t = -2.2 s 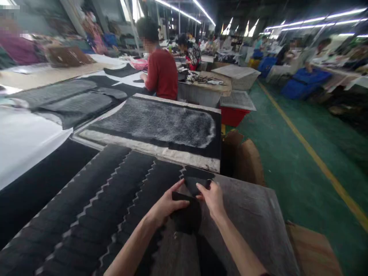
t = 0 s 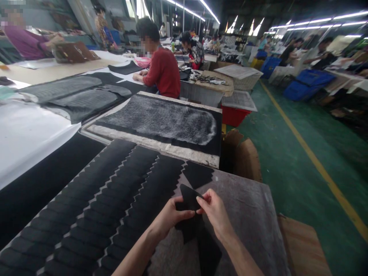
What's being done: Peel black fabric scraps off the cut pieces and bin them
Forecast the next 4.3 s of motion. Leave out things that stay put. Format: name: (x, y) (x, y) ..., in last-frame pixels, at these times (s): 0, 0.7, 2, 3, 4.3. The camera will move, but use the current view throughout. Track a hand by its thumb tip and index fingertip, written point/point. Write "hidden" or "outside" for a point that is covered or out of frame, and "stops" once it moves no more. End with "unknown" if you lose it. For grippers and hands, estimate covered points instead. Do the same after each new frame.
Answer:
stack of black fabric pieces: (187, 220) (179, 222) (181, 215) (183, 212) (183, 215)
black triangular fabric piece: (191, 197) (203, 186) (196, 182) stops
left hand: (195, 213)/(194, 202) (186, 211)/(185, 202) (186, 203)/(184, 184) (188, 200)/(183, 178) (188, 204)/(185, 184)
right hand: (198, 195)/(204, 201) (208, 184)/(213, 184) (201, 180)/(204, 182) (198, 183)/(202, 185) (193, 204)/(198, 199)

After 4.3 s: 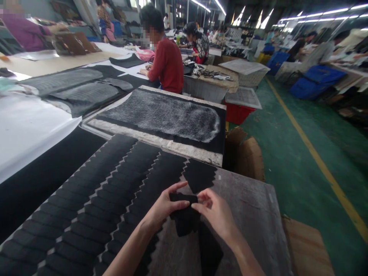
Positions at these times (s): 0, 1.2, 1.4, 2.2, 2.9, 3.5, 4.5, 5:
stack of black fabric pieces: (185, 215) (187, 247) (187, 247) (179, 241) (176, 228) (180, 223) (181, 220) (179, 226)
black triangular fabric piece: hidden (202, 208) (199, 210) (197, 206) (195, 187) stops
left hand: (191, 203)/(188, 183) (195, 223)/(193, 216) (196, 225)/(194, 218) (192, 215)/(191, 213) (186, 205)/(185, 199) (190, 200)/(184, 182) (190, 198)/(183, 182) (187, 201)/(186, 189)
right hand: (195, 203)/(201, 199) (204, 198)/(204, 201) (204, 201)/(204, 202) (204, 200)/(210, 199) (199, 185)/(203, 186) (198, 185)/(203, 187) (209, 187)/(211, 194) (195, 200)/(198, 197)

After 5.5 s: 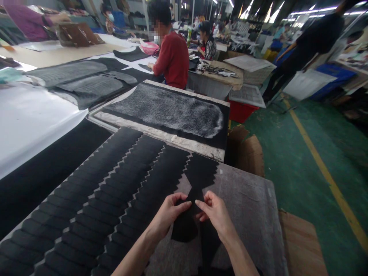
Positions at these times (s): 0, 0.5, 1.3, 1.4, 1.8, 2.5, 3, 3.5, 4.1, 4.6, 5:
stack of black fabric pieces: (185, 223) (172, 224) (174, 216) (173, 217) (176, 215) stops
black triangular fabric piece: (195, 199) (192, 199) (196, 187) (196, 187) (197, 187) (199, 186) (199, 187) (196, 184) stops
left hand: (192, 202)/(189, 202) (189, 202)/(185, 205) (185, 193)/(185, 185) (185, 193)/(185, 185) (188, 193)/(186, 181) (190, 193)/(185, 178) (191, 192)/(188, 181) (187, 188)/(185, 186) (189, 190)/(185, 178) stops
right hand: (196, 198)/(204, 203) (202, 199)/(203, 202) (201, 186)/(204, 188) (200, 184)/(203, 188) (200, 183)/(203, 188) (207, 185)/(210, 193) (199, 186)/(200, 188) (199, 182)/(198, 185) (199, 183)/(200, 185) (208, 185)/(211, 190) (208, 185)/(212, 191)

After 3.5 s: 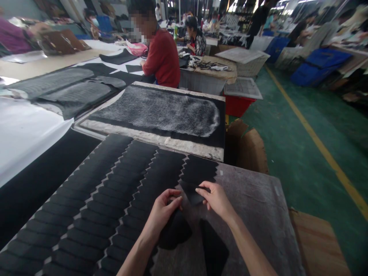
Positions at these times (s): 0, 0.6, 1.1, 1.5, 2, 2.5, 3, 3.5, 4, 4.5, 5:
stack of black fabric pieces: (175, 229) (175, 231) (177, 231) (177, 230) (177, 230) (177, 234) (177, 242) (174, 243) (175, 232) stops
black triangular fabric piece: hidden hidden hidden hidden hidden hidden (190, 212) (189, 202) stops
left hand: (183, 197)/(182, 194) (186, 200)/(182, 185) (186, 199)/(182, 185) (185, 199)/(181, 184) (186, 199)/(182, 185) (182, 207)/(181, 194) (185, 220)/(186, 215) (183, 221)/(185, 217) (182, 213)/(185, 205) (181, 209)/(180, 191) (181, 208)/(180, 190)
right hand: (196, 189)/(197, 192) (197, 188)/(199, 191) (208, 189)/(212, 195) (208, 190)/(213, 196) (212, 191)/(220, 194) (181, 236)/(191, 237) (194, 205)/(195, 209) (191, 196)/(192, 198) (191, 193)/(193, 194) stops

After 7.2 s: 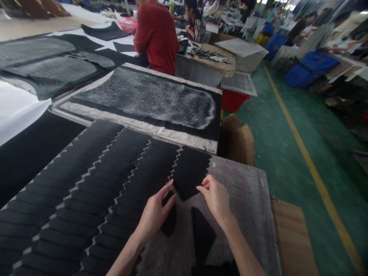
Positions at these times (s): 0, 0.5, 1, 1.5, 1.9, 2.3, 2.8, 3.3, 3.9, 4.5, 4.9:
stack of black fabric pieces: (169, 214) (167, 220) (175, 226) (175, 216) (180, 208) (183, 196) (184, 192) (184, 193) (184, 192) (187, 191) (188, 191)
left hand: (175, 196)/(174, 180) (176, 211)/(176, 190) (185, 219)/(182, 211) (177, 209)/(176, 215) (173, 201)/(170, 209) (171, 192)/(168, 201) (172, 187)/(169, 195) (171, 206)/(173, 209) (175, 203)/(179, 189) (177, 204)/(181, 191) (177, 205)/(182, 192)
right hand: (200, 187)/(204, 187) (192, 201)/(195, 203) (181, 209)/(185, 216) (180, 222)/(192, 227) (189, 204)/(189, 208) (195, 195)/(197, 199) (197, 190)/(198, 195) (196, 190)/(198, 195) (196, 190)/(198, 195) (198, 191)/(202, 198) (203, 193)/(206, 192)

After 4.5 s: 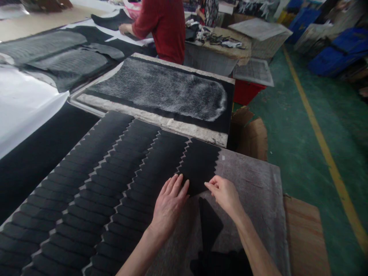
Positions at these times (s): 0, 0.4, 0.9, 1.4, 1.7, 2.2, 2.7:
black triangular fabric piece: (209, 223) (209, 223) (210, 244) (197, 240) (188, 239) (181, 218) (180, 206)
left hand: (185, 194)/(189, 181) (185, 195)/(191, 183) (182, 216)/(189, 210) (196, 228)/(192, 226) (182, 219)/(182, 218) (180, 206)/(178, 208) (176, 201)/(177, 198)
right hand: (207, 183)/(210, 190) (211, 185)/(214, 184) (212, 217)/(206, 220) (202, 228)/(215, 226) (202, 215)/(203, 220) (194, 203)/(196, 205) (196, 187)/(196, 191)

